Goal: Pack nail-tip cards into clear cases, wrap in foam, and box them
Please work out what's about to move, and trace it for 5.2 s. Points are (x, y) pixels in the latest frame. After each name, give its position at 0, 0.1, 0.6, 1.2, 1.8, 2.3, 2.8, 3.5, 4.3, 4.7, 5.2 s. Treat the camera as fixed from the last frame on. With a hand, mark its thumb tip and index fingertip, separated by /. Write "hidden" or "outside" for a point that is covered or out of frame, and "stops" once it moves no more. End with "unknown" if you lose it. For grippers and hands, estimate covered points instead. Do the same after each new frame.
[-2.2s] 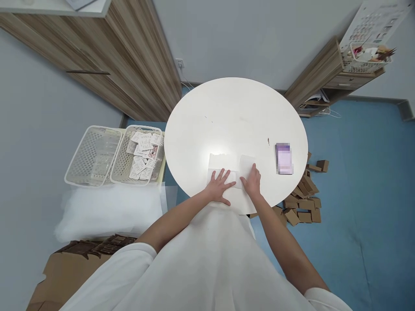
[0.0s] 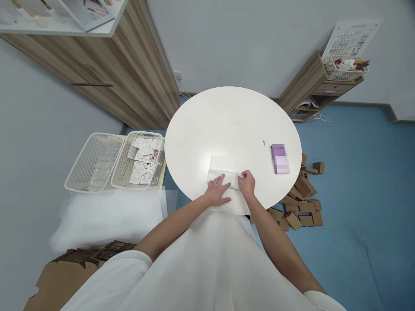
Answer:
white foam wrap: (225, 174) (222, 174) (218, 175) (226, 172) (226, 171) (226, 178) (226, 185) (225, 184) (179, 154) stops
left hand: (231, 200)/(231, 184) (230, 199)/(230, 185) (214, 182)/(209, 179) (225, 190)/(227, 182) (227, 188)/(229, 179) (222, 191)/(228, 178) (222, 187)/(219, 186) (221, 187)/(218, 189) (173, 163)/(172, 159) (172, 161)/(171, 158) (172, 162)/(169, 159)
right hand: (240, 177)/(240, 175) (231, 178)/(232, 175) (232, 181)/(228, 178) (231, 181)/(230, 183) (233, 183)/(230, 178) (233, 192)/(227, 179) (234, 181)/(234, 181) (232, 194)/(231, 180) (182, 165)/(186, 153) (182, 161)/(185, 152) (180, 161)/(187, 150)

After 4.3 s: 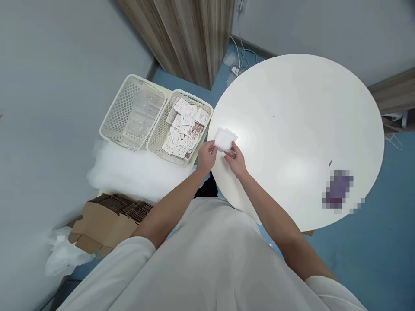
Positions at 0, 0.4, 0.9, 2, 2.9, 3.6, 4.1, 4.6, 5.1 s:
brown cardboard mailer box: (101, 227) (101, 227) (101, 227) (101, 227) (117, 237) (103, 244) (104, 241) (211, 199) (271, 193)
left hand: (216, 149)/(215, 142) (215, 145)/(214, 141) (216, 147)/(212, 141) (207, 218)/(207, 208) (115, 276)/(114, 272) (120, 274)/(130, 264) (133, 275)/(140, 261) (182, 243)/(168, 219) (239, 206)/(237, 205)
right hand: (226, 156)/(233, 141) (228, 151)/(232, 139) (227, 151)/(237, 139) (223, 207)/(220, 198) (142, 232)/(136, 224) (103, 260)/(113, 230) (117, 273)/(95, 256) (248, 234)/(248, 212) (311, 214)/(301, 205)

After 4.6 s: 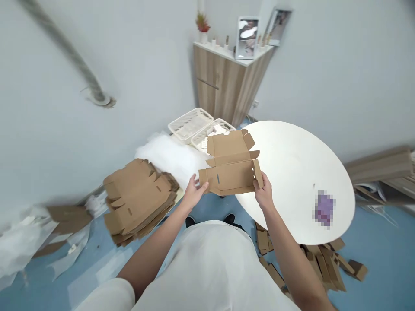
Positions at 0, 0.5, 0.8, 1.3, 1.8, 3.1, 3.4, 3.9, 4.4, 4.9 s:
brown cardboard mailer box: (231, 164) (267, 186) (266, 187) (270, 185) (269, 184) (263, 185) stops
left hand: (208, 183)/(198, 174) (246, 185)/(244, 187) (247, 182)/(245, 184) (255, 198)/(257, 183) (253, 194)/(261, 188) (243, 182)/(244, 177) (251, 184)/(252, 181) (249, 184)/(247, 181) (245, 184)/(247, 182) (251, 198)/(257, 176)
right hand: (255, 179)/(255, 169) (300, 202)/(293, 199) (294, 211)/(291, 206) (289, 199)/(299, 196) (290, 184)/(287, 184) (264, 205)/(273, 187) (262, 204)/(270, 187) (259, 207)/(270, 186) (260, 209)/(268, 186) (262, 209)/(269, 187)

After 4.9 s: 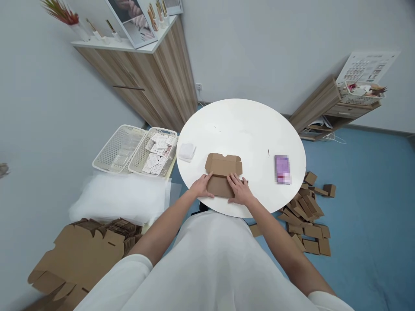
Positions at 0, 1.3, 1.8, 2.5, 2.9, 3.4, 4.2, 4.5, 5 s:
white foam wrap: (187, 151) (187, 151) (187, 151) (182, 148) (182, 148) (228, 168) (238, 191) (240, 182) (240, 182)
brown cardboard mailer box: (222, 177) (229, 176) (229, 176) (231, 174) (231, 174) (231, 174) (231, 174) (230, 178) (234, 169)
left hand: (214, 199)/(213, 172) (219, 195)/(215, 179) (217, 189)/(209, 177) (185, 156)/(182, 151) (185, 157)/(186, 154) (223, 176)/(223, 170) (218, 183)/(219, 181) (209, 167)/(211, 171) (209, 159)/(219, 164)
right hand: (229, 202)/(228, 177) (241, 187)/(242, 184) (243, 183)/(249, 179) (191, 153)/(195, 154) (195, 156)/(198, 155) (236, 176)/(239, 173) (240, 185)/(239, 183) (252, 171)/(249, 170) (260, 162)/(248, 161)

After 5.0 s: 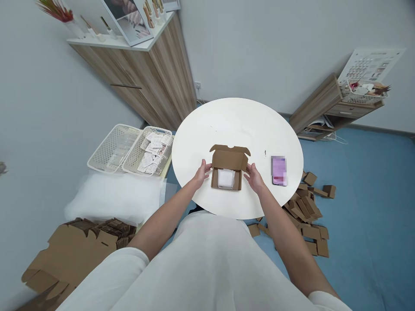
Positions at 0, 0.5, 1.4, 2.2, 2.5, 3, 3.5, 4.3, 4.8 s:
brown cardboard mailer box: (228, 170) (226, 179) (226, 184) (229, 180) (229, 178) (228, 179) (229, 179) (226, 182) (225, 191)
left hand: (203, 160)/(214, 164) (209, 171)/(214, 178) (212, 187)/(210, 178) (217, 178)/(215, 181) (216, 178)/(215, 170) (216, 178)/(216, 169) (214, 174)/(216, 170) (214, 177)/(214, 177) (214, 191)/(213, 186)
right hand: (255, 163)/(243, 161) (247, 177)/(241, 178) (239, 189)/(242, 182) (246, 178)/(242, 179) (246, 174)/(246, 184) (246, 174)/(246, 185) (245, 178)/(242, 174) (242, 187)/(242, 178) (241, 196)/(240, 193)

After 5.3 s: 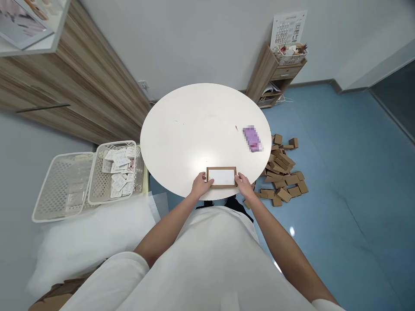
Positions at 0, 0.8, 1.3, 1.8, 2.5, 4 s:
brown cardboard mailer box: (221, 177) (300, 165) (294, 145) hidden hidden hidden
left hand: (213, 181)/(206, 174) (292, 168)/(287, 157) (270, 171)/(265, 166) (236, 176)/(232, 176) (180, 206)/(176, 202) (109, 186)/(116, 184)
right hand: (236, 176)/(237, 173) (311, 170)/(314, 169) (282, 160)/(284, 152) (249, 149)/(250, 142) (196, 180)/(193, 170) (115, 188)/(121, 182)

